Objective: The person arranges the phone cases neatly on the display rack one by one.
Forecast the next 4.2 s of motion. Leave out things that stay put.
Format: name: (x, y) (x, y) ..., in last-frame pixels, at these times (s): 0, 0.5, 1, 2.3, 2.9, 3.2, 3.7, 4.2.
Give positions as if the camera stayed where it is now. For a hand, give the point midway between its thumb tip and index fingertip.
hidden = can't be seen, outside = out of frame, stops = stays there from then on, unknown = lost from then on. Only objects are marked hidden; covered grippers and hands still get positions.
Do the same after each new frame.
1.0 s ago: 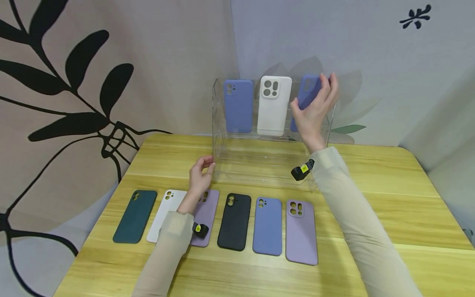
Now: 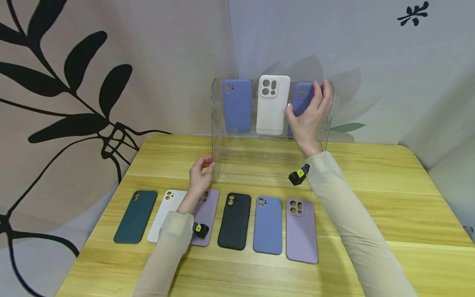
right hand: (298, 93) (299, 95) (301, 103) (300, 145) (299, 176) (294, 192) (290, 206) (289, 207)

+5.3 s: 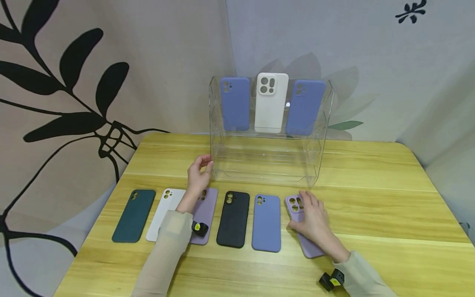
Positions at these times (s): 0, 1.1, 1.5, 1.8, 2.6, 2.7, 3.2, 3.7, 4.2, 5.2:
lilac phone case: (305, 226) (298, 204) (289, 191) (282, 181) (259, 156) (256, 152) (247, 134) (240, 124) (235, 124) (232, 130)
right hand: (291, 206) (288, 185) (280, 173) (274, 164) (252, 140) (249, 136) (239, 120) (231, 111) (225, 113) (222, 118)

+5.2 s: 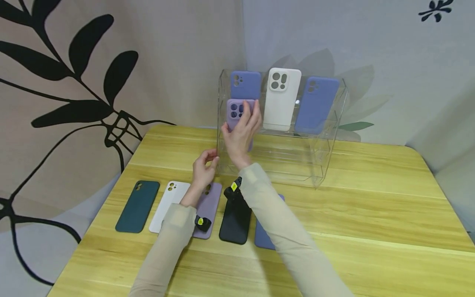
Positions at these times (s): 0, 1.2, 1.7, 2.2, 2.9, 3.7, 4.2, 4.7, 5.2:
left hand: (213, 155) (214, 155) (214, 155) (213, 155) (214, 156) (214, 155) (214, 155) (202, 163) (159, 174)
right hand: (231, 113) (233, 113) (234, 111) (247, 112) (281, 121) (334, 131) (332, 135) stops

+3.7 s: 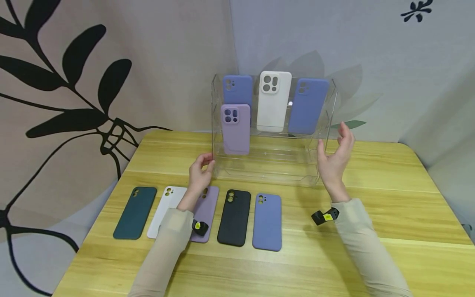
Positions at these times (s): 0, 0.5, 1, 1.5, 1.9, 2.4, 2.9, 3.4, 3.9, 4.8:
dark green phone case: (135, 213) (135, 213) (135, 213) (135, 213) (135, 213) (134, 211) (134, 212) (143, 198) (162, 183) (202, 168)
left hand: (210, 158) (210, 158) (198, 166) (155, 179) (144, 188) (138, 193) (136, 196) (142, 183) (161, 169) (202, 152)

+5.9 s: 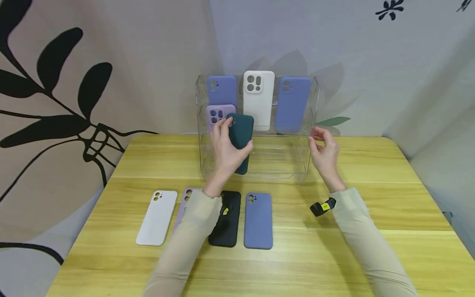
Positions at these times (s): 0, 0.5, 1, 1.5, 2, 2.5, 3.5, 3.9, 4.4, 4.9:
dark green phone case: (237, 144) (257, 129) (263, 127) (262, 128) (261, 132) stops
left hand: (237, 128) (254, 113) (262, 111) (260, 112) (259, 117) (258, 118) (258, 130) (246, 143) (225, 157) (193, 175)

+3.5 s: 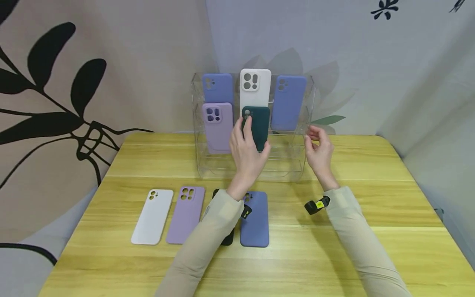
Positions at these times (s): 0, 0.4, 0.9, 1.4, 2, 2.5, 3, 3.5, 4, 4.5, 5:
small white phone case: (152, 216) (152, 216) (152, 216) (152, 216) (152, 216) (152, 216) (153, 216) (153, 215) (163, 208) (176, 201) (189, 196)
left hand: (254, 128) (242, 142) (221, 155) (189, 174) (161, 188) (160, 194) (159, 198) (160, 197) (167, 190) (180, 183) (194, 178)

